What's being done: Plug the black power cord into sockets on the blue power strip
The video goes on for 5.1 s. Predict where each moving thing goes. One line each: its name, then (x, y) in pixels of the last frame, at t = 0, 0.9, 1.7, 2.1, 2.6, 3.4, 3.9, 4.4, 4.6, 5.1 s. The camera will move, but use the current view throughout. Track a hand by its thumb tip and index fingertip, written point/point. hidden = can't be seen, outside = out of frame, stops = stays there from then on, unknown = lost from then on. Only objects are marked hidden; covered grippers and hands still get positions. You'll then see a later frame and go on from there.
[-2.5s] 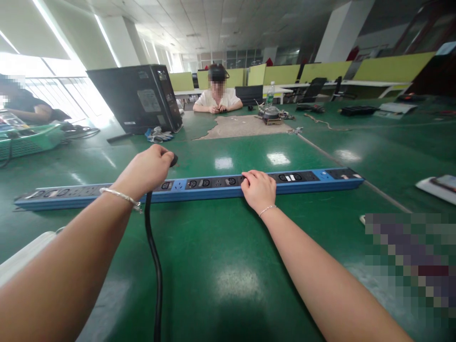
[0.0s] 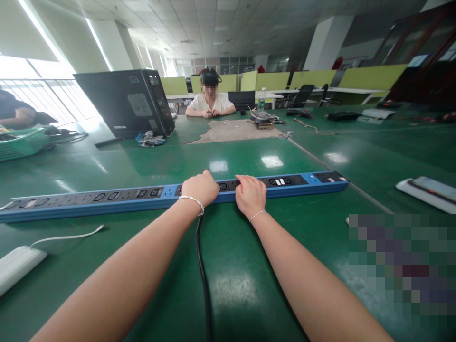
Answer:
black power cord with plug: (199, 249) (205, 255) (210, 260) (212, 262) (213, 251) (277, 242) (308, 251) (300, 252) (299, 253) (295, 252)
left hand: (214, 180)/(208, 182) (201, 197)/(201, 184) (200, 197)/(200, 184) (201, 197)/(199, 184) (203, 198)/(199, 183) stops
right hand: (241, 185)/(236, 177) (205, 199)/(209, 180) (206, 199)/(211, 180) (207, 200)/(212, 182) (208, 189)/(213, 197) (266, 164)/(260, 171) (275, 176)/(277, 186) (268, 177)/(275, 186) (267, 177)/(275, 185) (264, 179)/(272, 187)

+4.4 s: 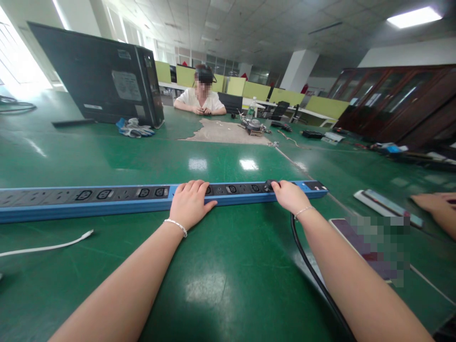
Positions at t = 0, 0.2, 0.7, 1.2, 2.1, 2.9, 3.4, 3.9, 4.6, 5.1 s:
black power cord with plug: (301, 249) (300, 250) (297, 249) (304, 249) (303, 247) (302, 249) (298, 251) (312, 250) (347, 252) (345, 253)
right hand: (273, 183)/(277, 191) (273, 183)/(276, 191) (270, 185)/(274, 192) (266, 186)/(272, 195) (265, 185)/(273, 195) (265, 186)/(272, 194) (266, 186)/(273, 194) (282, 180)/(279, 186) (303, 179)/(306, 187) (300, 180)/(305, 187)

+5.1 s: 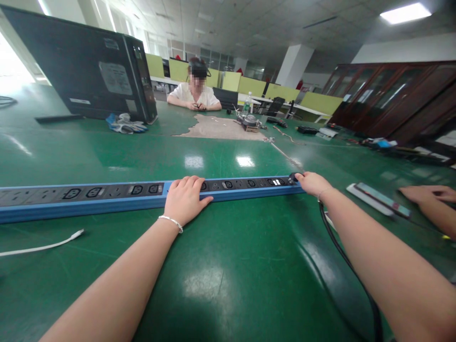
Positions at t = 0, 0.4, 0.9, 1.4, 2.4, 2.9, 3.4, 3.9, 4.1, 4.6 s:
black power cord with plug: (338, 244) (337, 244) (337, 244) (335, 241) (290, 181) (294, 179) (328, 229) (350, 243) (353, 246) hidden
right hand: (296, 175)/(300, 182) (295, 175)/(300, 181) (293, 177)/(297, 183) (290, 181)/(292, 185) (289, 180)/(290, 184) (292, 179)/(297, 185) (291, 179)/(296, 186) (322, 170)/(318, 187) (315, 174)/(317, 187) unknown

